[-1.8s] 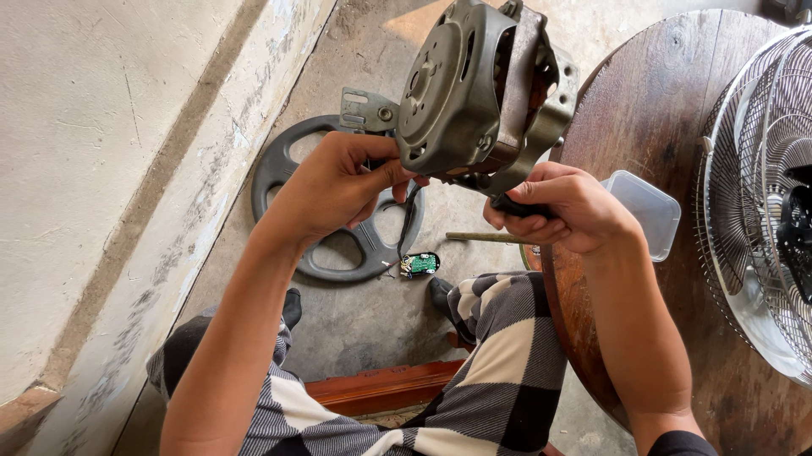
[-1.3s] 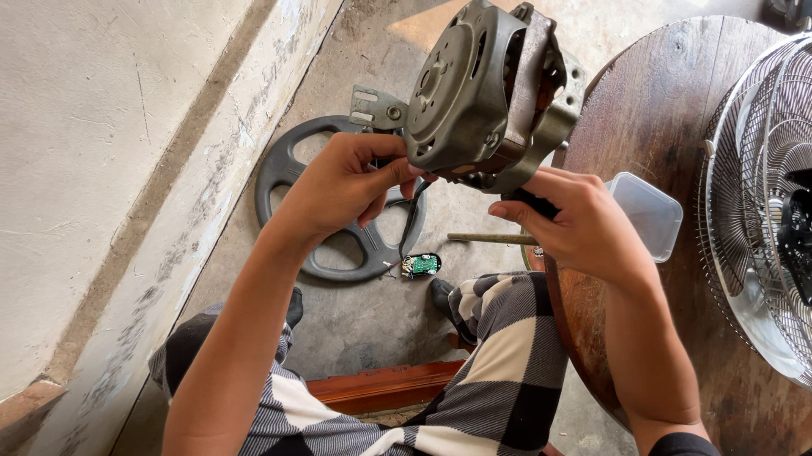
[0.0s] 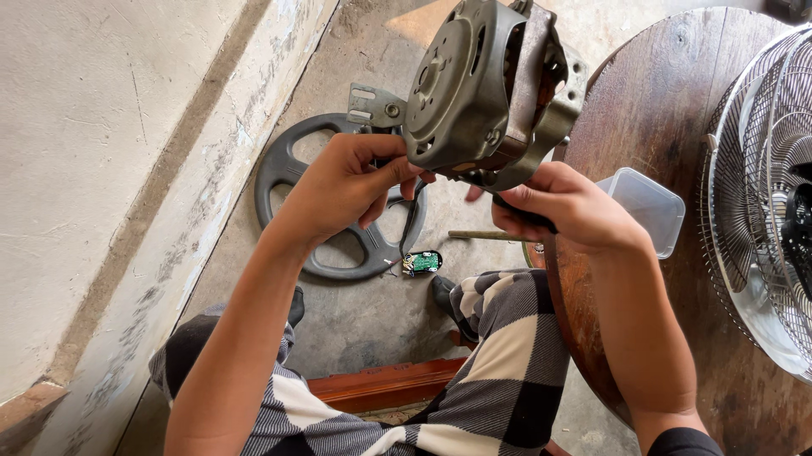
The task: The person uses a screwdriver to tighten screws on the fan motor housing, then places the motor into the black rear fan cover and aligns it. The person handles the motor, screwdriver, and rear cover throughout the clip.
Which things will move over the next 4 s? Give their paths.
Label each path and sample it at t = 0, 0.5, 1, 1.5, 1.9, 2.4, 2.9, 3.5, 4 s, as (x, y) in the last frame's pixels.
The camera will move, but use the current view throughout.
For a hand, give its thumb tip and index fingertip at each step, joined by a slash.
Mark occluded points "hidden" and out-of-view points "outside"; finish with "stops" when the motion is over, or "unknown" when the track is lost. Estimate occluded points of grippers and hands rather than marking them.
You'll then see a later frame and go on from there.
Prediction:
metal fan motor: (491, 91) (491, 93) (493, 93) (492, 93) (495, 93) (481, 89) (463, 117) (421, 147) (414, 167)
black-handled screwdriver: (514, 206) (535, 190) (541, 188) (539, 188) (546, 184) (591, 165) (619, 140) (530, 166) (510, 199)
left hand: (419, 161)/(431, 180) (413, 166)/(426, 181) (417, 169)/(431, 179) (415, 164)/(431, 179) (425, 194)/(424, 189) (431, 177)/(402, 156) (401, 173)/(369, 135) (324, 172)/(340, 119) (342, 130)/(359, 88)
right hand: (504, 189)/(482, 199) (507, 194)/(505, 189) (512, 194)/(512, 192) (509, 195)/(498, 200) (523, 196)/(520, 194) (560, 188)/(567, 167) (574, 142)/(566, 144) (500, 171)/(501, 146) (524, 163)/(504, 161)

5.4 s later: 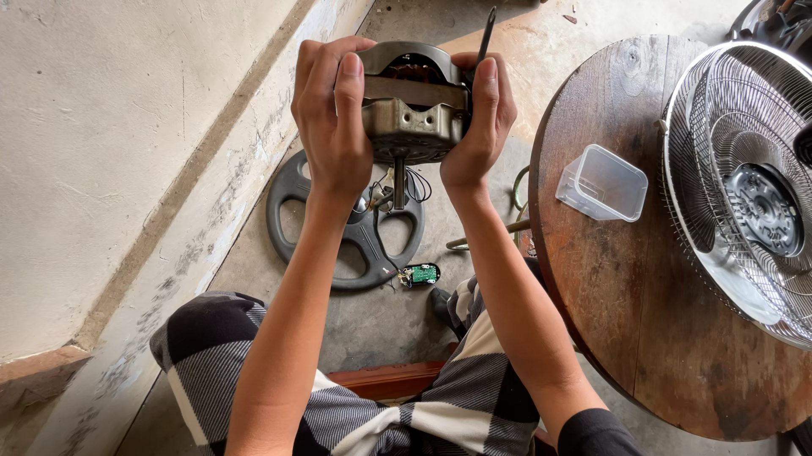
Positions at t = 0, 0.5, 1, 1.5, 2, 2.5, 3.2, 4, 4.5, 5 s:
metal fan motor: (409, 103) (404, 104) (398, 102) (393, 126) stops
black-handled screwdriver: (478, 66) (479, 65) (473, 93) (511, 189) (543, 273) (536, 287) (512, 307) (522, 302) (512, 304) (499, 306)
left hand: (345, 66)/(368, 57) (327, 61)/(363, 63) (349, 124)/(333, 82) (470, 251)/(470, 224) (572, 322)/(573, 293) (584, 335)/(593, 307) (578, 323)/(594, 302) (595, 309)/(606, 287) (605, 313)/(617, 290) (615, 329)/(630, 299)
right hand: (494, 69)/(454, 76) (496, 69)/(458, 78) (477, 96)/(465, 85) (546, 232)/(550, 203) (605, 314)/(612, 293) (613, 324)/(623, 308) (610, 340)/(626, 322) (622, 330)/(639, 312) (631, 339)/(653, 322) (640, 357)/(659, 341)

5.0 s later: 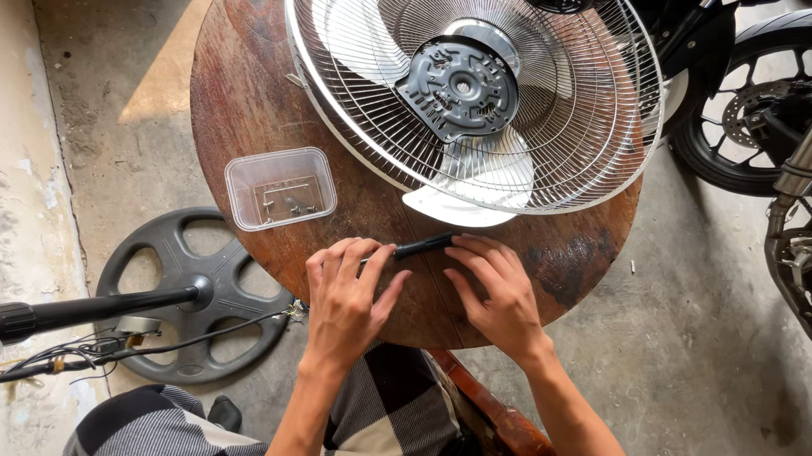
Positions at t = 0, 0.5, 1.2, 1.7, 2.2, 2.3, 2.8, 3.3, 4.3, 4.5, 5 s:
black-handled screwdriver: (412, 247) hidden hidden hidden hidden (399, 303) stops
black plastic rear motor cover: (561, 5) (561, 5) (561, 5) outside outside outside (309, 87) (63, 209) outside outside (122, 305)
left hand: (403, 274)/(388, 244) (475, 244)/(469, 219) (566, 40)/(546, 3) outside (532, 39)/outside (508, 54)/outside (245, 225)/(140, 109) outside outside unknown
right hand: (451, 272)/(452, 249) (550, 226)/(558, 213) (600, 68)/(622, 36) (592, 56)/(624, 14) (600, 46)/outside (584, 56)/(611, 16) (449, 235)/(411, 134) (152, 394)/(204, 235) (140, 378)/(125, 244) (177, 290)/(147, 226) (294, 314)/(245, 200)

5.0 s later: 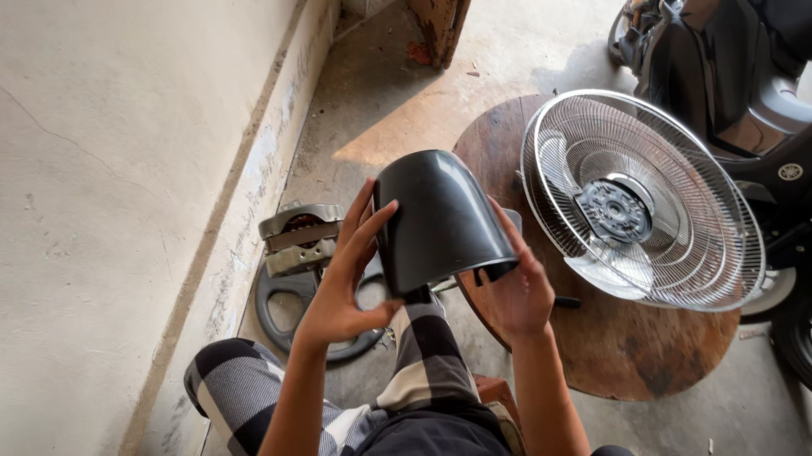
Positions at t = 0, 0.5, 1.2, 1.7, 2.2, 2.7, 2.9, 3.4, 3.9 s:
black plastic rear motor cover: (439, 222) (419, 315) (442, 321) (441, 338) (444, 287) (445, 264) (437, 242) (420, 207) (385, 157)
left hand: (398, 308)/(391, 207) (376, 347)/(367, 298) (350, 320)/(363, 295) (360, 319)/(371, 286) (369, 294)/(391, 279) (438, 285)/(429, 248) (444, 270)/(435, 230) (429, 239)/(435, 220) (266, 214)/(277, 209)
right hand: (527, 256)/(489, 204) (471, 356)/(484, 265) (449, 383)/(517, 306) (438, 392)/(508, 355) (465, 335)/(519, 290) (428, 335)/(509, 254) (432, 307)/(507, 222) (425, 280)/(494, 190) (401, 228)/(455, 138)

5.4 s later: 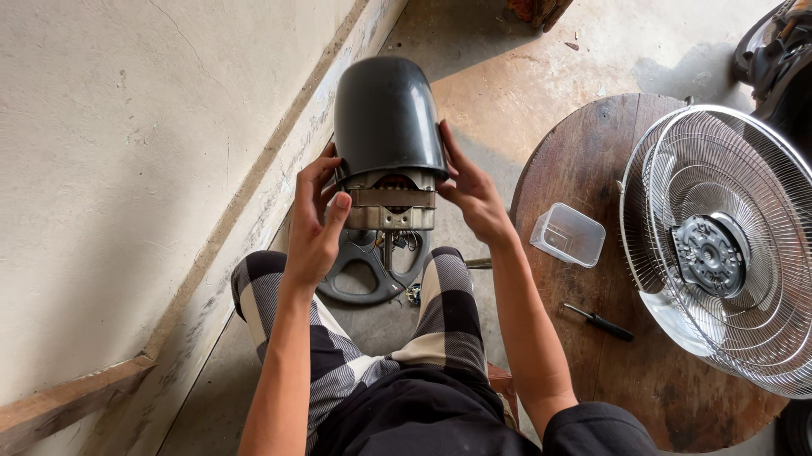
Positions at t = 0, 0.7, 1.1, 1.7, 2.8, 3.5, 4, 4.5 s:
black plastic rear motor cover: (387, 120) (390, 140) stops
left hand: (344, 197)/(336, 159) (371, 228)/(336, 162) (374, 227)/(328, 160) (375, 228)/(330, 166) (376, 224)/(329, 168) (325, 175)/(344, 170) (313, 187)/(342, 173) (315, 166)/(353, 171)
right hand: (432, 188)/(444, 125) (432, 211)/(450, 152) (428, 227)/(451, 155) (430, 222)/(449, 145) (428, 237)/(451, 173) (451, 173)/(433, 143) (445, 159)/(414, 157) (442, 176)/(428, 152)

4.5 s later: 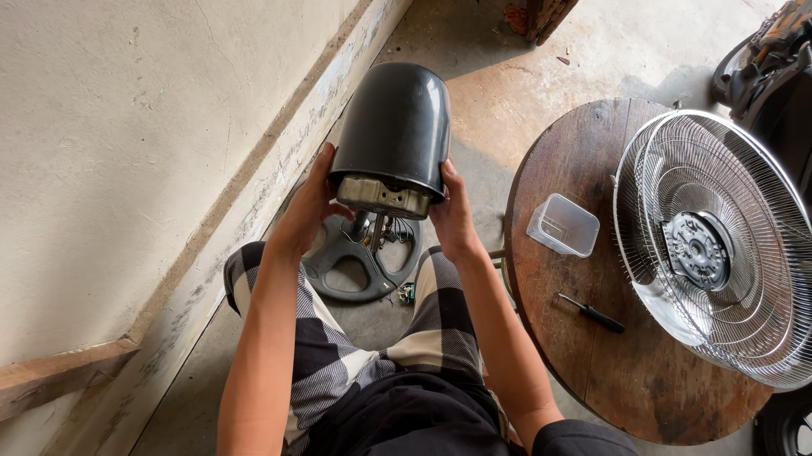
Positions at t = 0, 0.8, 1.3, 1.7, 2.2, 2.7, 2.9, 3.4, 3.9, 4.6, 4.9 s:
metal fan motor: (383, 196) (388, 215) (389, 207) (398, 196) (402, 200) (398, 200) (402, 194) (409, 193) (424, 178) (418, 193) (417, 198)
black plastic rear motor cover: (392, 129) (397, 148) (395, 141) (398, 131) (402, 131) (398, 132) (402, 126) (407, 124) (415, 104) (418, 122) (414, 127)
left hand: (324, 150)/(358, 161) (327, 176)/(359, 178) (368, 240)/(346, 102) (382, 217)/(353, 81) (398, 208)/(353, 93) (391, 220)/(338, 115) (393, 211)/(370, 147) (400, 211)/(371, 163) (366, 156)/(368, 143) (362, 170)/(358, 116) (358, 182)/(365, 128)
right hand: (447, 169)/(432, 148) (453, 189)/(424, 177) (437, 228)/(471, 122) (412, 214)/(459, 95) (411, 205)/(458, 103) (405, 208)/(458, 116) (404, 206)/(456, 124) (419, 210)/(451, 137) (489, 142)/(448, 141) (486, 171)/(452, 163) (477, 170)/(448, 154)

